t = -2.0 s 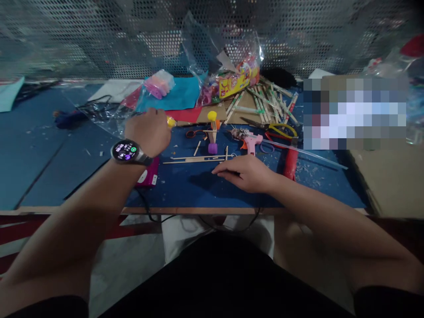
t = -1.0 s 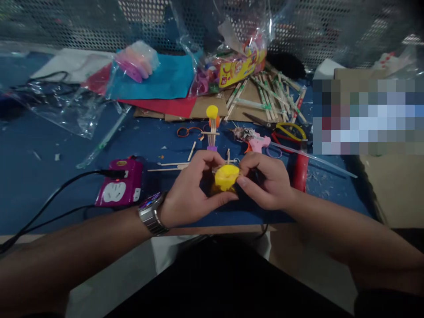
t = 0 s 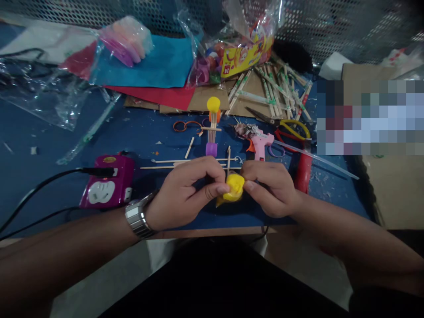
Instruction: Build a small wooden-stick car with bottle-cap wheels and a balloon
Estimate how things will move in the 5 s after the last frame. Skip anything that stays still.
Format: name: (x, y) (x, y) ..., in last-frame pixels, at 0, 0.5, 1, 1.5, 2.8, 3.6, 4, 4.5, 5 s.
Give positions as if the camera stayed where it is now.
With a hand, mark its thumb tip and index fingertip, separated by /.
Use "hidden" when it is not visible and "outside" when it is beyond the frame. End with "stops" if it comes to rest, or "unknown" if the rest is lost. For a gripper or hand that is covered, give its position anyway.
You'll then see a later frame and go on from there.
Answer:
yellow modeling clay in a clear plastic wrapper: (233, 187) (231, 186) (231, 187) (233, 190) (229, 192) (232, 184) (229, 184) (232, 184) (225, 179)
left hand: (233, 187)/(223, 191) (230, 181)/(217, 184) (231, 183)/(218, 186) (236, 187)/(222, 189) (230, 185)/(224, 193) (228, 177)/(220, 188) (226, 177)/(220, 188) (228, 178)/(219, 188) (217, 165)/(213, 178)
right hand: (243, 186)/(247, 197) (244, 187)/(248, 197) (243, 187)/(250, 197) (240, 189)/(248, 198) (242, 190)/(244, 197) (240, 180)/(242, 187) (239, 179)/(241, 187) (239, 175)/(242, 185) (238, 179)/(244, 186)

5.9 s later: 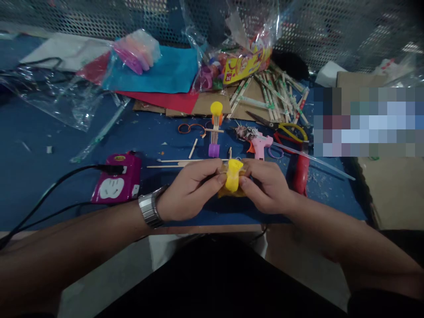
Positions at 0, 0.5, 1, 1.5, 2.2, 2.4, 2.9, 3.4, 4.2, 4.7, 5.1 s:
yellow modeling clay in a clear plastic wrapper: (233, 178) (233, 177) (232, 173) (234, 167) (231, 170) (229, 165) (230, 167) (231, 169) (233, 163) stops
left hand: (226, 173)/(217, 188) (226, 174)/(220, 188) (221, 167)/(211, 186) (223, 169)/(216, 184) (220, 171)/(211, 189) (217, 169)/(210, 188) (217, 169)/(207, 188) (220, 170)/(210, 189) (223, 171)/(213, 187) (225, 173)/(216, 190) (221, 170)/(216, 186)
right hand: (239, 177)/(249, 189) (241, 173)/(249, 186) (242, 169)/(250, 183) (239, 173)/(247, 185) (238, 178)/(244, 189) (236, 176)/(244, 188) (237, 173)/(245, 184) (239, 175)/(241, 182) (248, 177)/(251, 186) (239, 185)/(244, 194) (239, 184)/(240, 188)

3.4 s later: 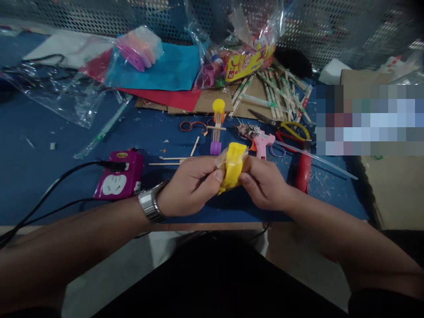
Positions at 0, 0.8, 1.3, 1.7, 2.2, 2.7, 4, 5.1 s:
yellow modeling clay in a clear plastic wrapper: (233, 166) (235, 161) (234, 165) (236, 163) (232, 152) (246, 142) (235, 154) (231, 153)
left hand: (222, 167)/(212, 186) (225, 168)/(215, 184) (227, 170)/(218, 187) (223, 168)/(217, 183) (222, 164)/(217, 180) (221, 162)/(216, 178) (225, 170)/(216, 187) (227, 169)/(218, 185)
right hand: (241, 172)/(243, 180) (250, 175)/(253, 184) (241, 182)/(246, 191) (241, 182)/(242, 185) (241, 173)/(245, 180) (251, 167)/(247, 171) (236, 175)/(239, 177) (238, 171)/(242, 173)

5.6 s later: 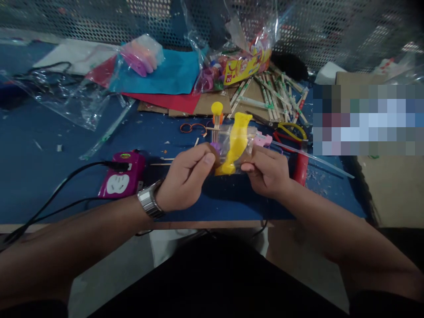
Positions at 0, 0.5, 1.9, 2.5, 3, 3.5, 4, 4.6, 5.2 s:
yellow modeling clay in a clear plastic wrapper: (237, 144) (216, 156) (225, 174) (225, 174) (226, 173) (226, 172) (232, 170) (230, 160) (236, 157)
left hand: (215, 156)/(211, 176) (234, 173)/(230, 156) (241, 191)/(234, 161) (238, 190)/(232, 161) (238, 188)/(231, 163) (237, 186)/(231, 163) (234, 181)/(233, 161) (223, 159)/(216, 160) (226, 164)/(224, 170)
right hand: (242, 171)/(242, 173) (231, 187)/(229, 175) (231, 184)/(229, 168) (232, 180)/(232, 169) (235, 176)/(234, 167) (236, 176)/(236, 167) (240, 172)/(238, 163) (244, 168)/(243, 160) (235, 167)/(240, 174)

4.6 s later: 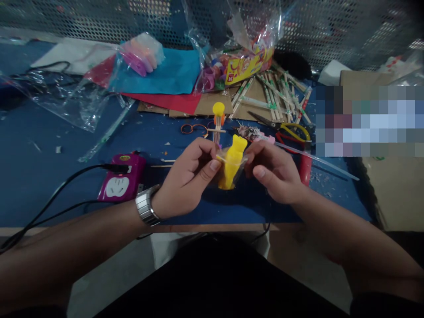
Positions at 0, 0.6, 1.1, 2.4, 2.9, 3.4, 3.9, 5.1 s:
yellow modeling clay in a clear plastic wrapper: (233, 163) (238, 160) (238, 160) (235, 143) (243, 146) (235, 152) (253, 143) (224, 165)
left hand: (226, 162)/(218, 163) (228, 167)/(227, 173) (227, 162)/(223, 168) (229, 169)/(226, 179) (229, 172)/(225, 182) (230, 174)/(226, 185) (233, 177)/(228, 187) (247, 197)/(237, 204)
right hand: (248, 172)/(246, 163) (237, 170)/(242, 177) (236, 164)/(242, 173) (244, 170)/(250, 182) (250, 171)/(251, 182) (246, 171)/(249, 181) (254, 169)/(256, 183) (254, 175)/(253, 183)

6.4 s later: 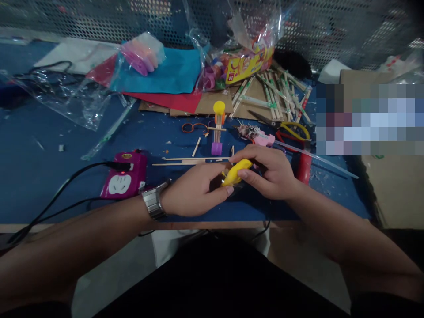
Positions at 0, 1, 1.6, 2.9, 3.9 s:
yellow modeling clay in a clear plastic wrapper: (236, 172) (245, 162) (250, 153) (252, 157) (244, 166)
left hand: (233, 187)/(226, 188) (230, 164)/(224, 162) (226, 155)/(220, 160) (235, 168)/(228, 183) (237, 185)/(235, 172)
right hand: (237, 174)/(230, 162) (249, 159)/(254, 145) (262, 144)/(266, 133) (260, 142)/(263, 133) (243, 168)/(248, 154)

